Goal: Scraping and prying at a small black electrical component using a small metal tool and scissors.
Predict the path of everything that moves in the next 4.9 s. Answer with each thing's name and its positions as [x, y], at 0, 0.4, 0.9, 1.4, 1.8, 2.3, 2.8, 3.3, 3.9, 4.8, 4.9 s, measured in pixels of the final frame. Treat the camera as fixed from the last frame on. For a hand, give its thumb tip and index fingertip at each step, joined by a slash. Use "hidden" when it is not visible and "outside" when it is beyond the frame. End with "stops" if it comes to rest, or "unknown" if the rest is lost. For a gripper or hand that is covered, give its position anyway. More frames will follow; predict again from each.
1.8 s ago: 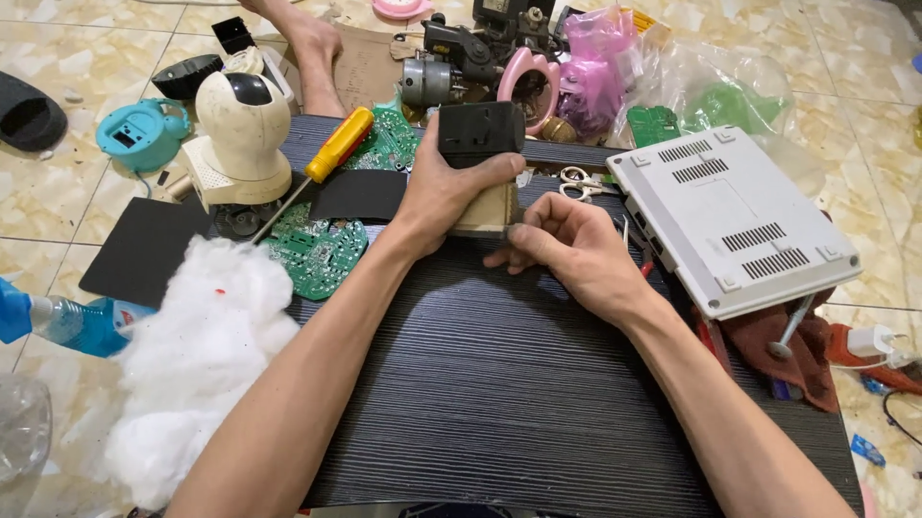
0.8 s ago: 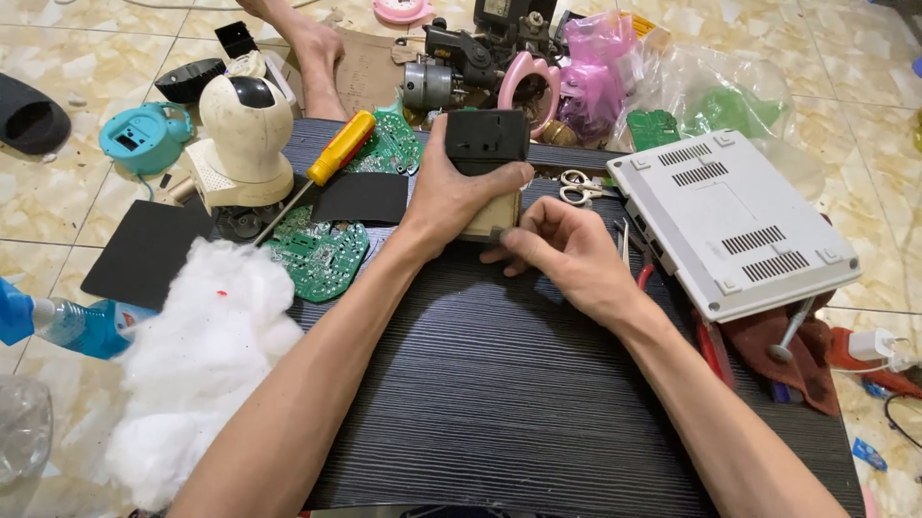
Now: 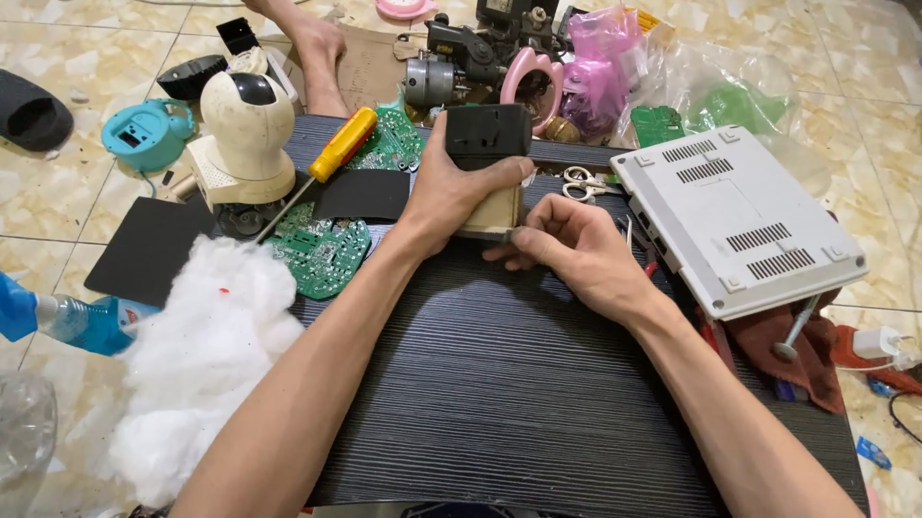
right hand: [518, 234]/[530, 244] [520, 233]/[533, 242] [518, 234]/[531, 242] [511, 233]/[527, 240] [519, 226]/[534, 237] [517, 224]/[535, 237] [512, 223]/[527, 213] [516, 226]/[522, 218] [521, 224]/[524, 212] [512, 231]/[525, 229] [514, 236]/[527, 231]

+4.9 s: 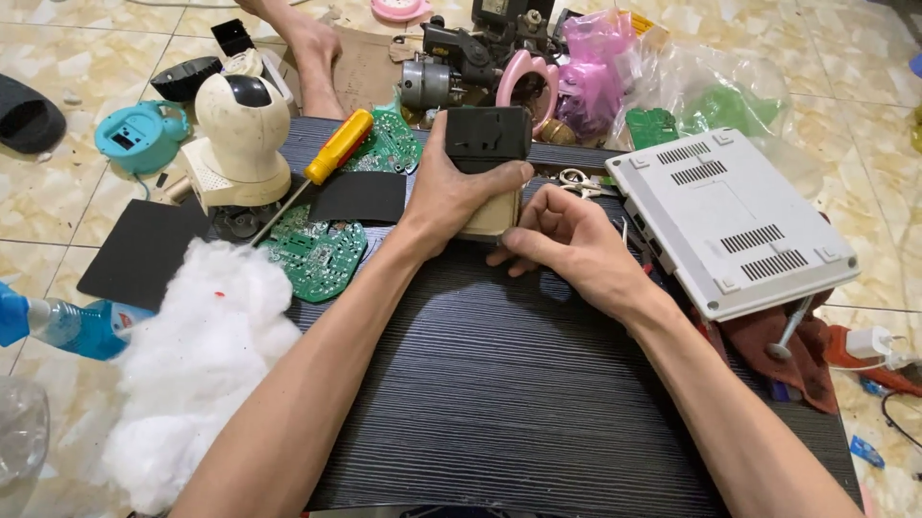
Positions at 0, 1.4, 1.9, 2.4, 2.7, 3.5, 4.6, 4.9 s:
black and beige electrical component: [486, 170] [491, 168] [487, 166] [484, 163] [479, 158] [466, 147] [489, 210] [497, 201]
black sandpaper sheet: [357, 197] [357, 197] [357, 197] [357, 197] [357, 197] [357, 197] [357, 197] [415, 190]
worn gray sandpaper scrap: [501, 239] [498, 241] [497, 237] [502, 232] [515, 224] [536, 187] [544, 206] [594, 220]
left hand: [537, 171]/[491, 131] [538, 164]/[494, 133] [533, 162]/[490, 130] [536, 160]/[487, 125] [524, 148]/[476, 119] [509, 130]/[457, 107] [447, 137]/[451, 136] [413, 210]/[411, 150]
right hand: [509, 237]/[521, 232] [508, 239]/[529, 197] [511, 238]/[528, 198] [508, 231]/[527, 197] [522, 212]/[533, 216] [541, 196]/[556, 191] [533, 212]/[544, 192] [494, 271]/[487, 208]

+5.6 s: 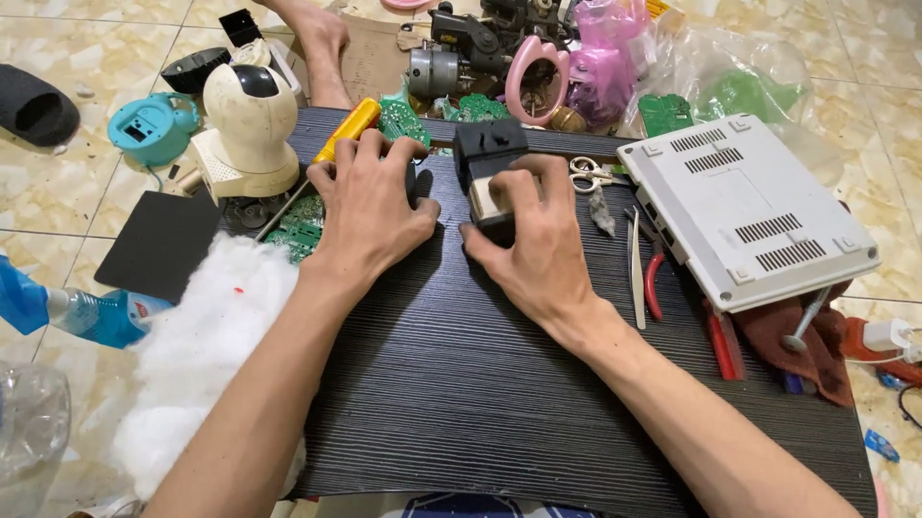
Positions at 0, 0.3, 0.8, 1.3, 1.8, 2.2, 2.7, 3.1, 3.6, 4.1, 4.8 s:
black and beige electrical component: [493, 176] [491, 147] [500, 154] stops
small white-handled scissors: [595, 176] [595, 176] [578, 173] [564, 166] [595, 185] [506, 210] [448, 223] [449, 221] [458, 231] [491, 227] [506, 258]
black sandpaper sheet: [411, 181] [404, 179] [415, 181] [432, 195] [445, 236] [438, 239] [436, 263] [434, 266] [434, 270] [444, 232] [450, 212]
left hand: [416, 208]/[420, 153] [407, 209]/[403, 158] [420, 187]/[423, 160] [426, 162]/[434, 137] [453, 179]/[457, 185] [446, 161]/[459, 188] [475, 187]/[455, 218] [476, 191]/[465, 213] [479, 192]/[460, 222] [459, 182]/[454, 203] [462, 168]/[460, 168]
right hand: [466, 224]/[496, 189] [463, 194]/[494, 154] [588, 185]/[574, 146] [587, 183]/[567, 171] [568, 220]/[543, 229] [547, 246]/[539, 264] [473, 239]/[478, 233] [474, 234]/[477, 227] [464, 245]/[475, 220] [492, 250]/[492, 199] [509, 271]/[488, 212]

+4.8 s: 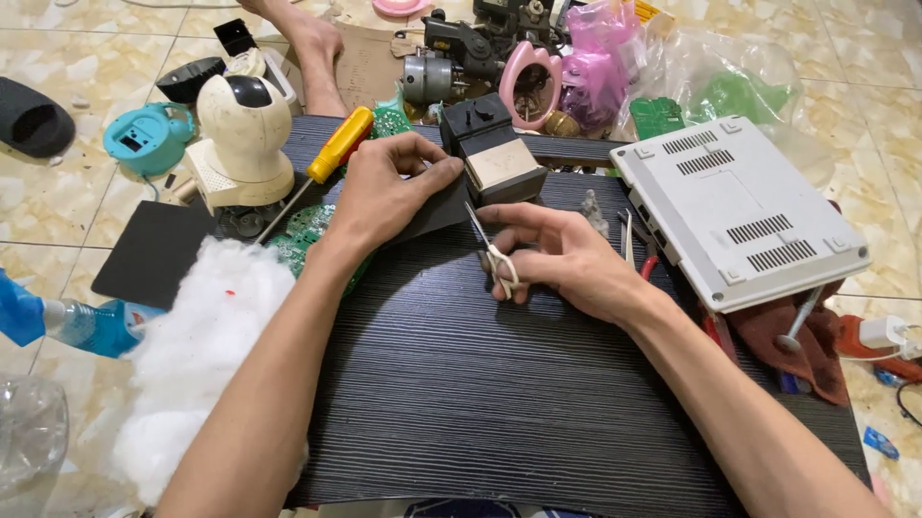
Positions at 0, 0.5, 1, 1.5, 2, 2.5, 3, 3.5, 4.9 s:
small white-handled scissors: [493, 255] [490, 266] [479, 264] [477, 263] [475, 261] [473, 260] [471, 258] [470, 256] [483, 260]
left hand: [452, 168]/[450, 168] [449, 159]/[441, 160] [449, 156]/[439, 157] [447, 151]/[440, 156] [450, 151]/[446, 161] [449, 150]/[447, 160] [451, 151]/[449, 163] [451, 151]/[451, 166] [445, 139]/[446, 154]
right hand: [499, 269]/[478, 212] [501, 280]/[472, 232] [493, 285]/[465, 232] [494, 287]/[464, 229] [489, 284]/[464, 230] [483, 285]/[465, 233] [480, 284]/[466, 234] [478, 282]/[466, 233] [493, 274]/[487, 238]

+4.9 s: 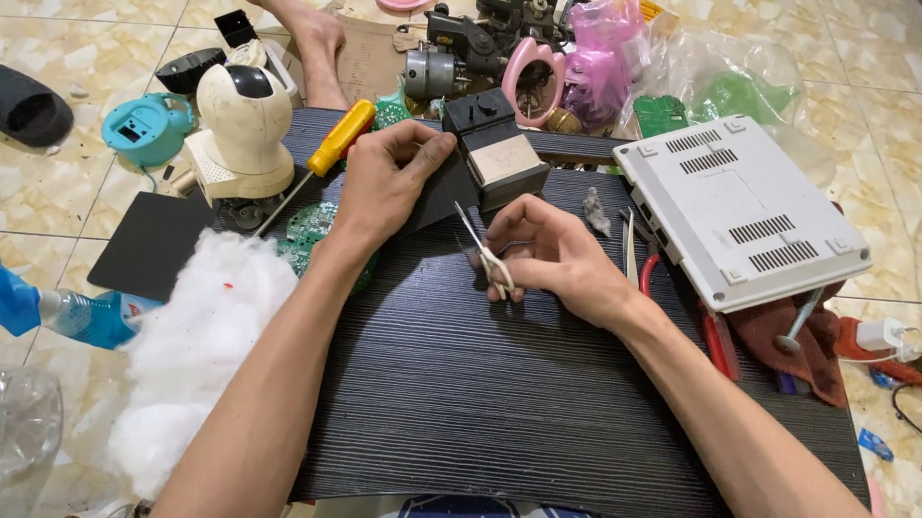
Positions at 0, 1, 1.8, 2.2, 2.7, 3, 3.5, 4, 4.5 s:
black sandpaper sheet: [442, 193] [432, 197] [437, 180] [436, 174] stops
left hand: [450, 136]/[451, 151] [429, 181]/[441, 147] [452, 173]/[437, 121] [449, 161]/[435, 108] stops

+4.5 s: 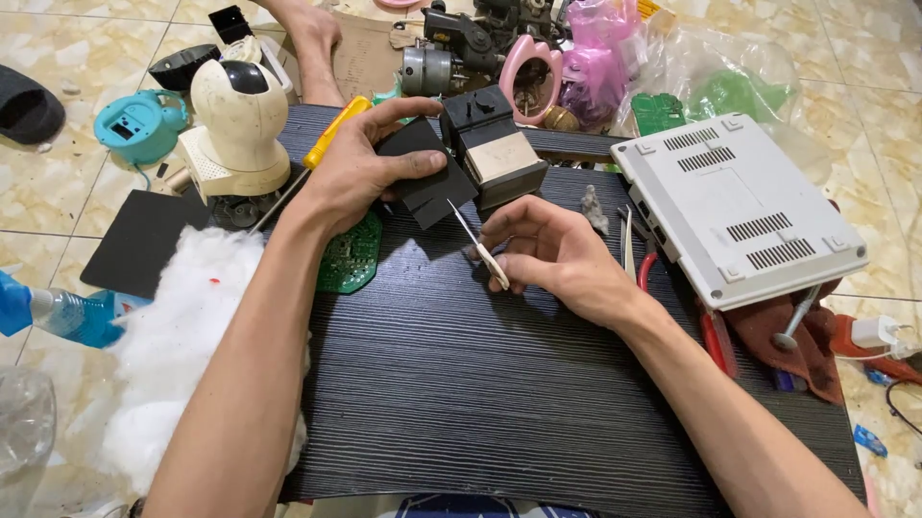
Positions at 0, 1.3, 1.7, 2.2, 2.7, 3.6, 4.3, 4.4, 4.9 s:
small white-handled scissors: [483, 250] [481, 245] [470, 229] [451, 206] [449, 211] [465, 238] [369, 251] stops
black sandpaper sheet: [428, 174] [426, 169] [400, 173] [396, 182] [403, 187] [348, 208] stops
small cut sandpaper piece: hidden [407, 258] [407, 258] [405, 264] [408, 267] [473, 274] [462, 281] [496, 272] [530, 220]
left hand: [446, 162]/[437, 103] [443, 156]/[432, 106] [399, 151]/[408, 109] [395, 190]/[403, 168] [378, 190]/[409, 170] [461, 218]/[447, 190] [445, 150]/[447, 135] [445, 151]/[445, 135] [465, 142]/[467, 133]
right hand: [502, 265]/[484, 230] [500, 263]/[486, 243] [482, 256]/[478, 238] [421, 264]/[401, 254] [418, 276]/[409, 259] [478, 278]/[458, 272] [472, 286]/[461, 278] [503, 270]/[495, 260] [539, 240]/[536, 221]

